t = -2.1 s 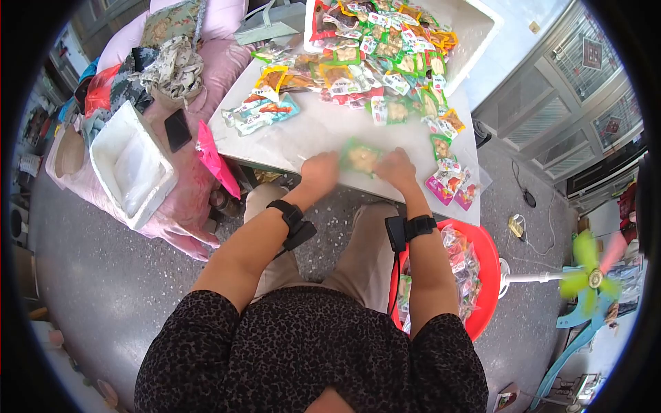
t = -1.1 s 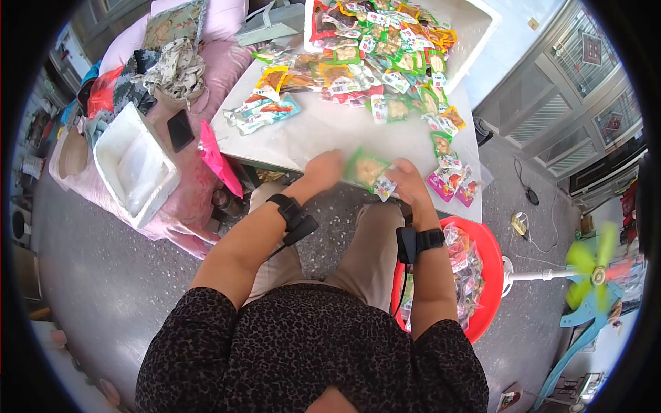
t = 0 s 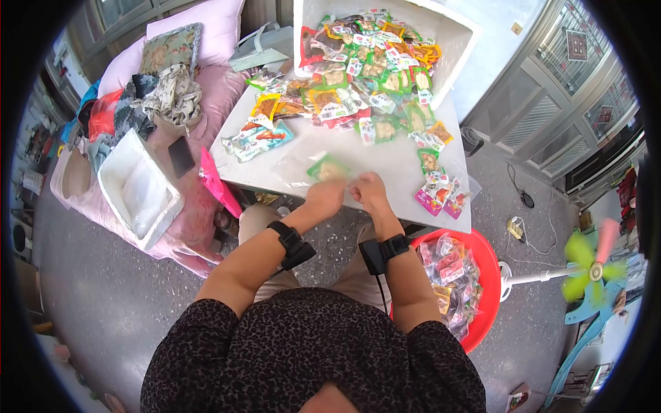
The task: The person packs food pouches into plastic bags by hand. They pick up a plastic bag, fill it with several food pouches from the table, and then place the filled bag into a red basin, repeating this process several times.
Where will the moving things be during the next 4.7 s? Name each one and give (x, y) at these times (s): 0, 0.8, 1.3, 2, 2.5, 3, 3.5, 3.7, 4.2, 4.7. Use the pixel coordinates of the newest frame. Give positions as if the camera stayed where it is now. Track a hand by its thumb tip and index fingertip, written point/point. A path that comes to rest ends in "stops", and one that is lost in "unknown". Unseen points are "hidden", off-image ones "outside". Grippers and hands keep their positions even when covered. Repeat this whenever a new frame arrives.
clear plastic bag: (315, 171) (301, 168) (306, 166) stops
green food pouch: (327, 170) (312, 162) (313, 162) (312, 162) (311, 160) (311, 161) (306, 161) (308, 157) (314, 161) (314, 160)
green food pouch: (430, 164) (425, 162) (405, 159) (370, 183) (367, 190) (354, 198) (321, 178) (311, 172) (297, 172) (296, 172)
right hand: (353, 182)/(353, 178) (428, 176)/(445, 174) (422, 163)/(423, 161) (372, 203)/(377, 180) (378, 199)/(374, 189) (358, 198)/(353, 190) (346, 197)/(345, 190) (339, 187)/(335, 183) (370, 168)/(375, 167) (361, 133)/(379, 119)

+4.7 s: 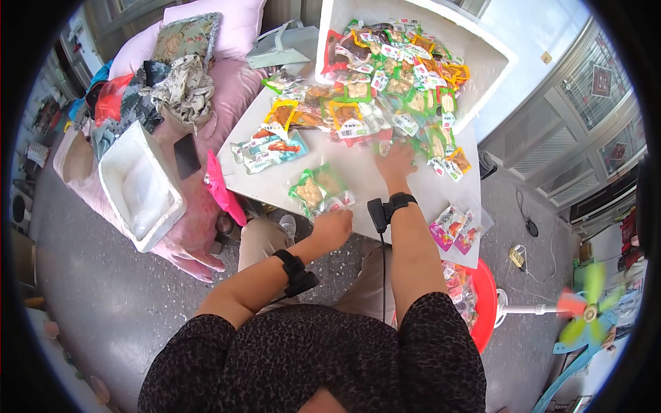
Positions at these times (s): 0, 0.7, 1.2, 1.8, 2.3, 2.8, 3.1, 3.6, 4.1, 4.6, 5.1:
green food pouch: (393, 142) (407, 201) (407, 198) (385, 216) (364, 233) (363, 236) (362, 237) (361, 234) (345, 209) (333, 205) (332, 195)
left hand: (349, 222)/(347, 219) (350, 221)/(347, 220) (350, 220)/(348, 219) (357, 208)/(354, 207) (356, 212)/(352, 209) (356, 215)/(353, 214) (354, 218)/(352, 216) (352, 217)/(352, 214) (358, 223)/(353, 220) stops
right hand: (381, 156)/(401, 142) (419, 221)/(420, 212) (403, 210)/(421, 198) (383, 230)/(394, 212) (367, 242)/(372, 225) (349, 225)/(357, 210) (376, 232)/(391, 221) (371, 243)/(370, 241) (365, 224)/(366, 231) (360, 214)/(356, 206) (355, 206)/(347, 199)

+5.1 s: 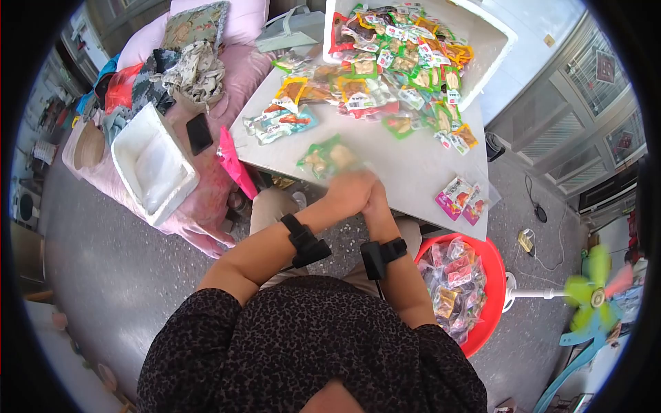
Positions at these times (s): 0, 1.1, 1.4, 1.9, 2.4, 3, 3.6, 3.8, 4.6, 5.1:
clear plastic bag: (330, 162) (329, 165) (330, 161) (331, 178) (358, 180) (360, 222) (428, 260) (455, 280) (441, 270) (438, 265)
green food pouch: (341, 157) (327, 154) (328, 152) hidden hidden hidden hidden hidden hidden hidden
left hand: (368, 184)/(365, 183) (336, 210)/(345, 193) (333, 194)/(344, 182) (327, 143)/(335, 145) (342, 154)/(346, 153) (357, 208)/(356, 208) (333, 218)/(334, 219) (323, 220)/(321, 219) (321, 228)/(320, 224) (321, 228)/(320, 226)
right hand: (364, 172)/(356, 165) (377, 191)/(374, 188) (388, 186)/(394, 178) (368, 170)/(371, 156) (390, 158)/(389, 160) (379, 231)/(382, 215) (450, 270)/(449, 268) (471, 288)/(471, 291) (457, 277)/(455, 278) (410, 280)/(412, 279)

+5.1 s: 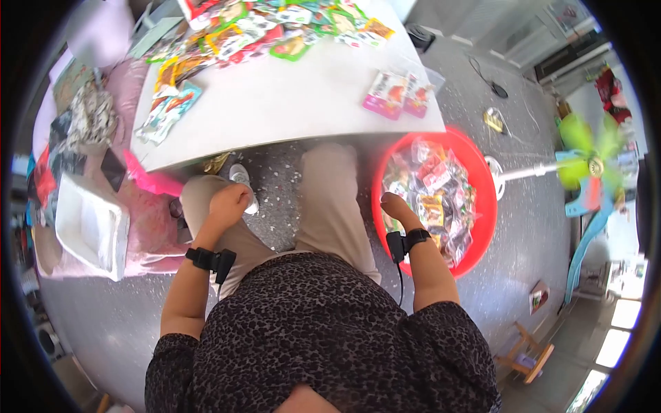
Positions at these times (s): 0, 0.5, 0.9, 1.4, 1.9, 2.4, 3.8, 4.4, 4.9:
clear plastic bag: hidden hidden hidden (90, 227) (68, 224) (129, 212) (223, 113) (234, 102) (233, 106)
left hand: (247, 196)/(246, 194) (206, 194)/(203, 186) (97, 217)/(86, 214) (101, 233)/(103, 234) (71, 223)/(72, 225) (97, 184)/(104, 180) (255, 116)/(243, 115) (257, 107)/(248, 108) (249, 103)/(248, 107)
right hand: (381, 204)/(382, 201) (305, 168)/(303, 158) (304, 167)/(302, 159) (303, 167)/(301, 159) (302, 167)/(301, 158) (255, 164)/(254, 156) (249, 96)/(248, 98) (255, 93)/(251, 95) (245, 94)/(245, 98)

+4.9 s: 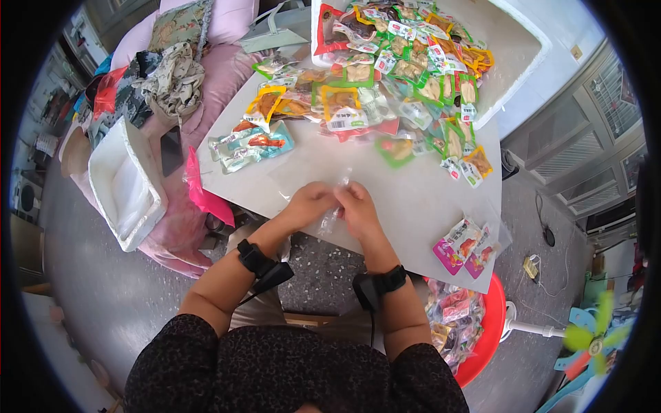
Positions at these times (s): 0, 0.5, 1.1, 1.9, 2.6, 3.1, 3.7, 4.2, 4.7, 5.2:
clear plastic bag: (320, 191) (355, 187) (363, 205) (376, 187) (399, 194) (401, 198) (397, 196) (407, 195) (402, 194) (401, 195)
yellow food pouch: (343, 107) (343, 107) (343, 107) (343, 107) (345, 125) (341, 177) (350, 187) (380, 195) stops
yellow food pouch: (264, 105) (264, 105) (264, 105) (264, 105) (264, 105) (264, 105) (264, 105) (264, 105) (270, 97) (274, 122)
left hand: (337, 199)/(333, 200) (365, 194)/(356, 184) (363, 186)/(368, 188) (358, 179)/(354, 168) (326, 137)/(328, 134) (318, 178)/(319, 175) (333, 190)/(331, 187) (361, 195)/(352, 193) (278, 120)/(274, 105) (256, 117)/(260, 116)
right hand: (338, 188)/(335, 189) (368, 176)/(362, 173) (374, 181)/(373, 176) (388, 181)/(393, 176) (384, 177)/(387, 171) (382, 179)/(380, 173) (376, 179)/(375, 172) stops

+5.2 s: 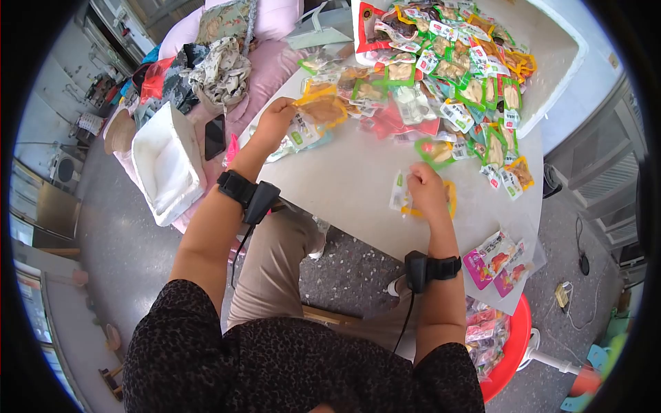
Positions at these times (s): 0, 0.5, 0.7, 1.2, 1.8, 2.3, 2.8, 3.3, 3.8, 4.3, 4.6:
yellow food pouch: (315, 116) (336, 167) (339, 168) (358, 172) (352, 172) (353, 168) (350, 196) (351, 200) (353, 198) (370, 189) (376, 188)
left hand: (294, 108)/(299, 108) (303, 155)/(315, 152) (309, 166)/(320, 157) (328, 169)/(327, 161) (323, 169)/(323, 157) (320, 159)/(327, 143) (306, 215)/(325, 205) (301, 200)/(301, 190) (311, 204)/(318, 206) (351, 181)/(357, 174) (372, 184)/(381, 175)

